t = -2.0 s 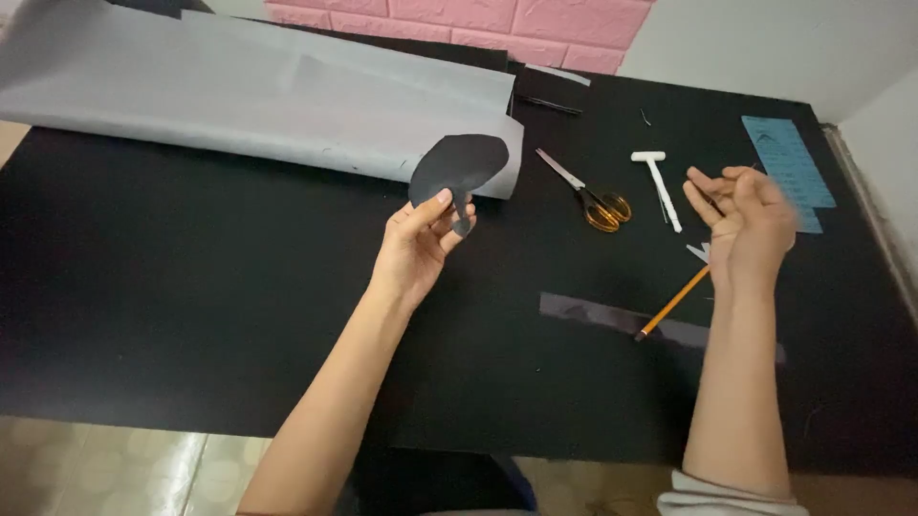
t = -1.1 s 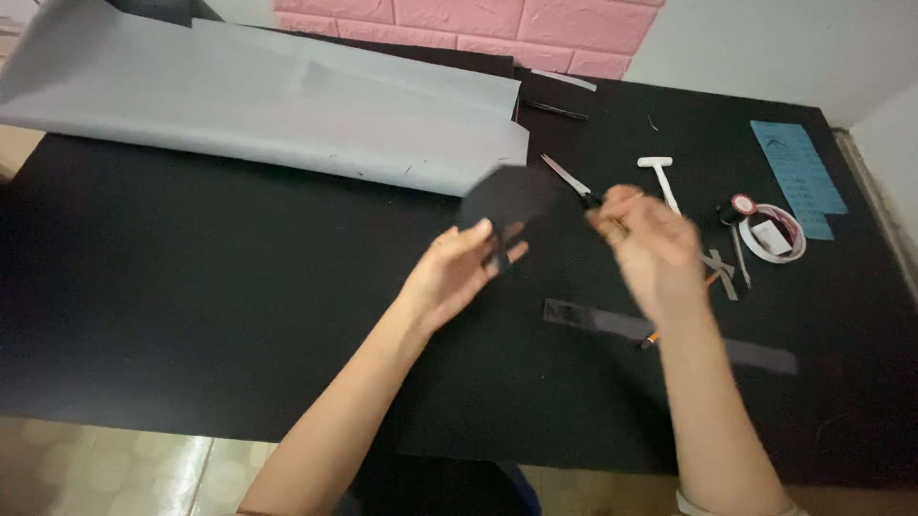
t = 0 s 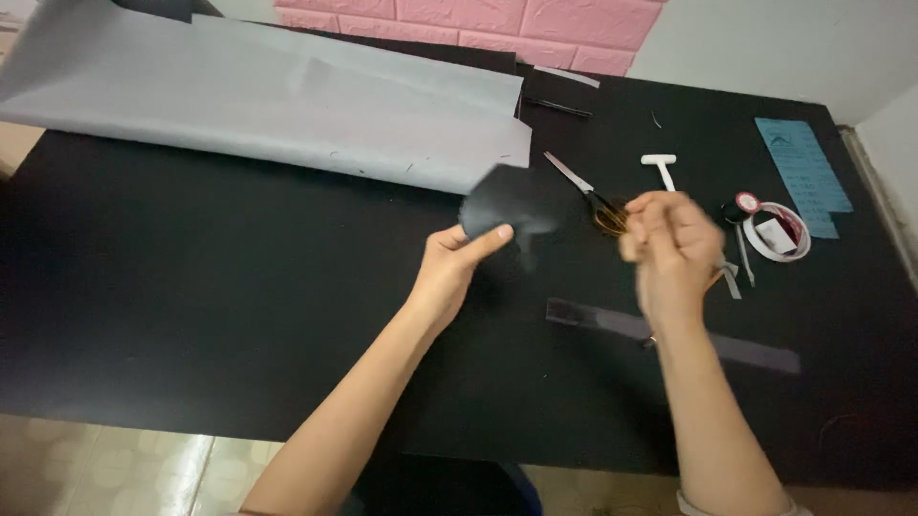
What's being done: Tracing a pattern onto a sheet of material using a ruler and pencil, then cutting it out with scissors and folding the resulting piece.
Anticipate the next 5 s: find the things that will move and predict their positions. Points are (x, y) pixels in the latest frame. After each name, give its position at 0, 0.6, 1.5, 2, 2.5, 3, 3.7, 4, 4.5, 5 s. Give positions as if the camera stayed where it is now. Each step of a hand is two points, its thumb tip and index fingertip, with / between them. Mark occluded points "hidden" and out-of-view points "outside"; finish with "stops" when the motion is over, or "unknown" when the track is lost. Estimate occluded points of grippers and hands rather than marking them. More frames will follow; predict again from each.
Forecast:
black heart-shaped leather piece: (512, 202) (462, 179) (534, 222) (537, 228) (539, 230) (541, 233) (549, 238) stops
left hand: (516, 233)/(513, 223) (464, 205)/(464, 205) (530, 246)/(530, 243) (531, 249)/(533, 244) (531, 250)/(531, 248) (531, 255)/(531, 253) (528, 260)/(532, 260) (530, 253)/(532, 250) (532, 254)/(533, 249) (526, 262)/(527, 262)
right hand: (654, 197)/(633, 203) (659, 201)/(645, 191) (549, 245)/(550, 233) (549, 244)/(548, 236) (549, 239)/(551, 231) (558, 240)/(554, 246) (578, 243)/(557, 266) (580, 239)/(555, 261) (555, 255)/(555, 249) (556, 247)/(557, 239)

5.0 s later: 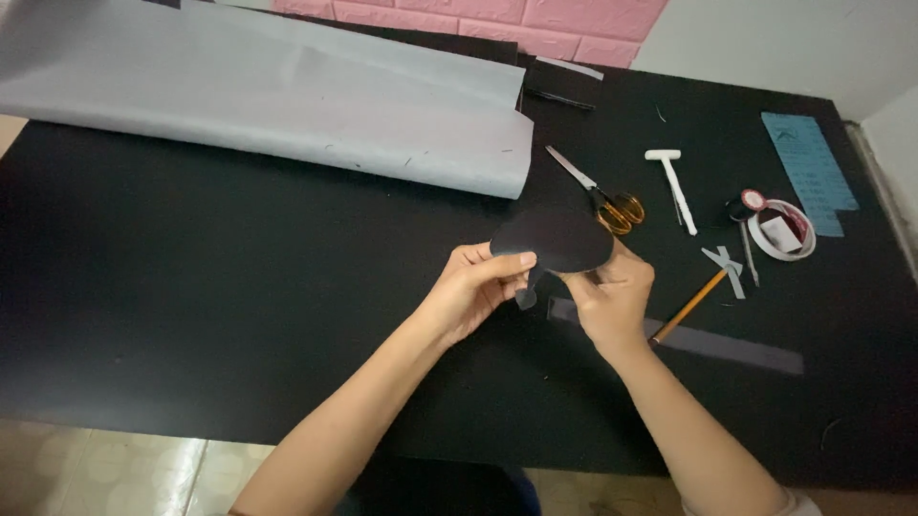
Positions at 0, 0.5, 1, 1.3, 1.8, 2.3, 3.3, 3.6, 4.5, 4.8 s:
black heart-shaped leather piece: (551, 239) (549, 237) (503, 198) (524, 213) (505, 217) (516, 222) (415, 166) (502, 210) (526, 208) (524, 210)
left hand: (527, 262)/(528, 261) (536, 259)/(535, 255) (506, 233)/(502, 230) (518, 252)/(517, 248) (510, 231)/(508, 246) (534, 244)/(525, 226) (427, 187)/(424, 179) (509, 223)/(502, 226) (523, 245)/(520, 233) (524, 246)/(519, 239)
right hand: (558, 247)/(560, 239) (545, 251)/(557, 236) (593, 212)/(579, 219) (533, 250)/(522, 263) (529, 271)/(539, 304) (558, 235)/(560, 249) (764, 175)/(764, 189) (675, 210)/(658, 216) (550, 248)/(546, 244) (550, 255)/(545, 248)

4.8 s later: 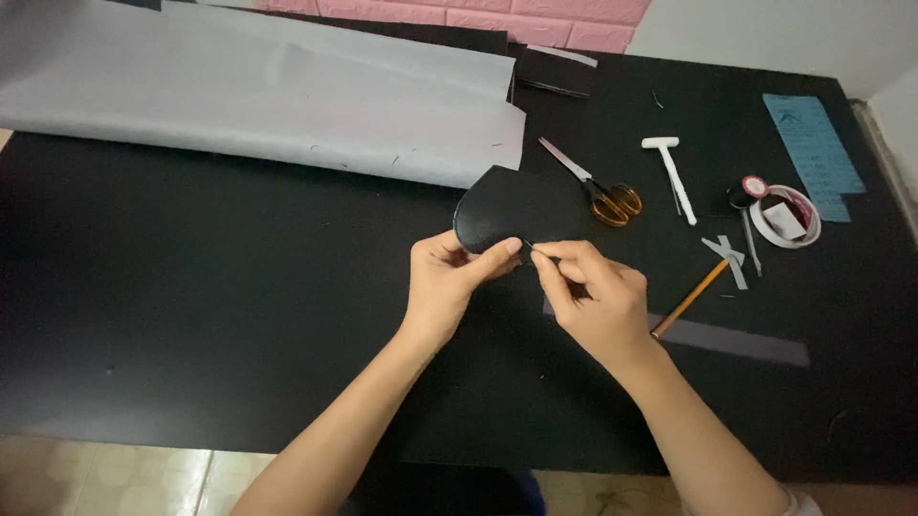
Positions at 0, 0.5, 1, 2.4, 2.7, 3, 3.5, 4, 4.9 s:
black heart-shaped leather piece: (514, 208) (531, 237) (502, 199) (534, 222) (540, 226) (522, 210) (496, 188) (501, 205) (489, 193)
sewing needle with thread: (528, 244) (531, 250) (524, 241) hidden hidden hidden hidden hidden (786, 164)
left hand: (515, 246)/(510, 238) (513, 263)/(525, 247) (502, 241)/(501, 239) (523, 253)/(523, 243) (536, 262)/(533, 248) (525, 250)/(522, 240) (486, 220)/(490, 211) (501, 236)/(498, 232) (490, 232)/(494, 222)
right hand: (541, 255)/(535, 248) (547, 258)/(537, 268) (541, 247)/(540, 250) (541, 259)/(542, 233) (549, 248)/(551, 230) (600, 206)/(594, 200) (568, 229)/(556, 229) (611, 197)/(594, 202) (781, 166)/(774, 180)

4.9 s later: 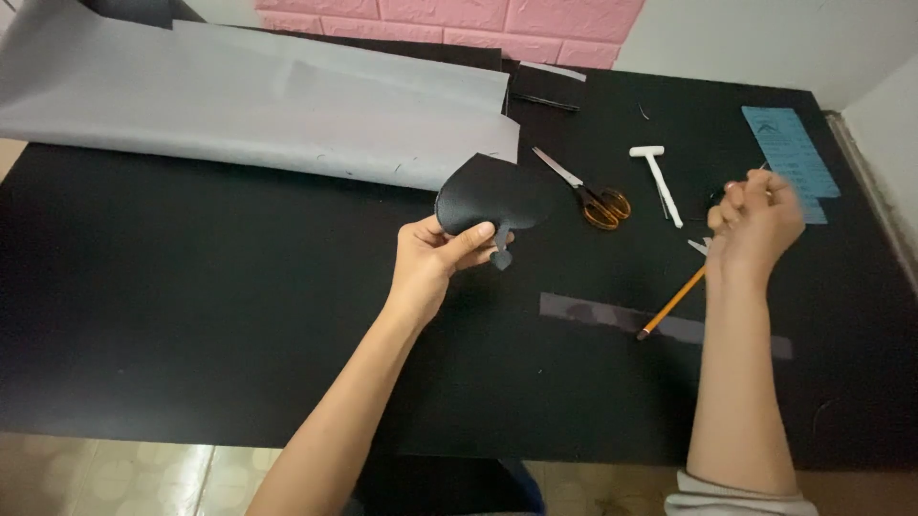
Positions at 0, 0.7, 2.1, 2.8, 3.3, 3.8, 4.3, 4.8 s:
black heart-shaped leather piece: (489, 195) (494, 196) (487, 212) (523, 252) (497, 255) (485, 273) (496, 271) (494, 273)
scissors with amber handles: (584, 191) (584, 191) (584, 191) (584, 191) (584, 191) (584, 191) (594, 194) (595, 240)
sewing needle with thread: (762, 168) hidden hidden hidden hidden hidden (569, 244) (569, 244)
left hand: (490, 231)/(494, 222) (492, 233)/(500, 226) (484, 225)/(485, 226) (504, 232)/(502, 219) (491, 231)/(490, 226) (461, 229)/(457, 225) (484, 259)/(473, 259) (477, 252)/(474, 252)
right hand: (757, 169)/(751, 182) (768, 173)/(766, 173) (679, 176)/(676, 177) (535, 265)/(529, 256) (577, 220)/(554, 222) (583, 220)/(570, 215) (609, 208)/(616, 206) (598, 275)/(608, 248)

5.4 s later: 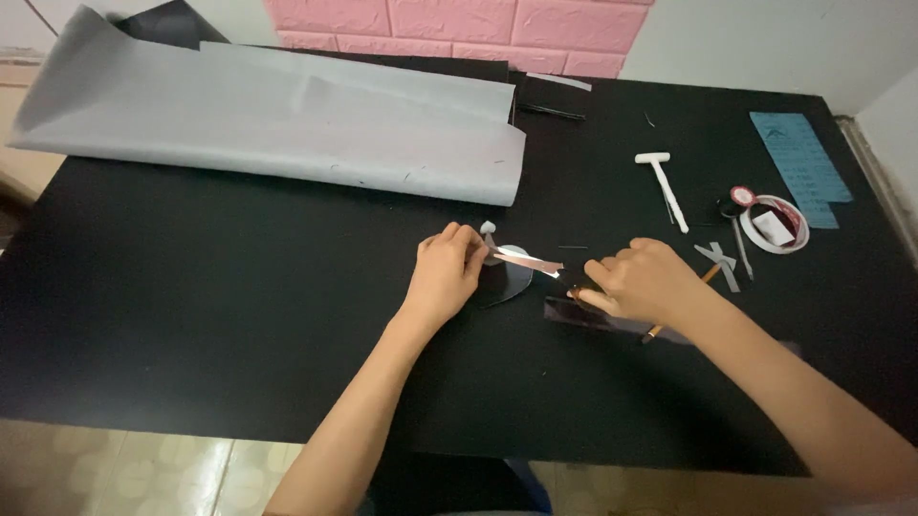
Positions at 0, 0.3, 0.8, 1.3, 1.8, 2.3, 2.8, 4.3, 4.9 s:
black heart-shaped leather piece: (501, 277) (501, 278) (502, 279) (497, 278) (497, 278) (497, 278) (498, 278) (528, 269) (523, 265)
scissors with amber handles: (565, 275) (565, 276) (565, 274) (595, 189) (558, 184) stops
left hand: (485, 252)/(482, 250) (484, 254)/(482, 251) (485, 253)/(485, 251) (499, 244)/(494, 242) (492, 230)/(492, 228) (487, 226)/(487, 221) (492, 255)/(477, 226) (505, 251)/(514, 235) (503, 248)/(500, 241)
right hand: (582, 297)/(608, 281) (582, 294)/(608, 280) (582, 293)/(602, 280) (602, 220)/(607, 210) (572, 199)/(579, 194) (493, 237)/(485, 229) (642, 147)/(644, 143) (541, 251)/(530, 243) (540, 239)/(521, 236)

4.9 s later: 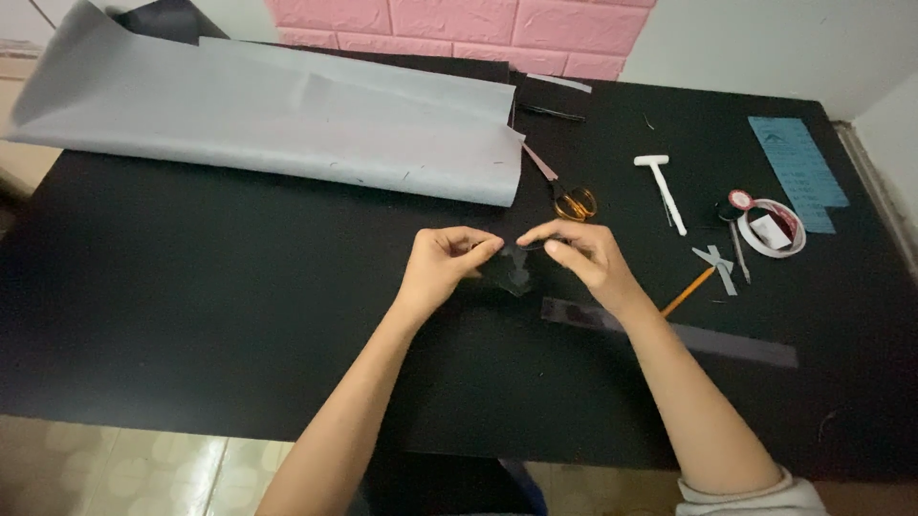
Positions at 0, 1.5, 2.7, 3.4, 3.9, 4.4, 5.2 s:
black heart-shaped leather piece: (521, 265) (521, 259) (524, 265) (521, 242) (521, 236) (504, 221) (521, 244)
left hand: (501, 247)/(498, 240) (509, 252)/(511, 238) (504, 245)/(520, 234) (529, 258)/(531, 257) (512, 258)/(512, 250) (505, 239)/(507, 236) (508, 232)/(508, 229)
right hand: (539, 239)/(520, 236) (554, 237)/(551, 211) (556, 226)/(539, 236) (565, 215)/(548, 217) (601, 194)/(582, 183) (557, 213)/(549, 219) (527, 260)/(523, 245)

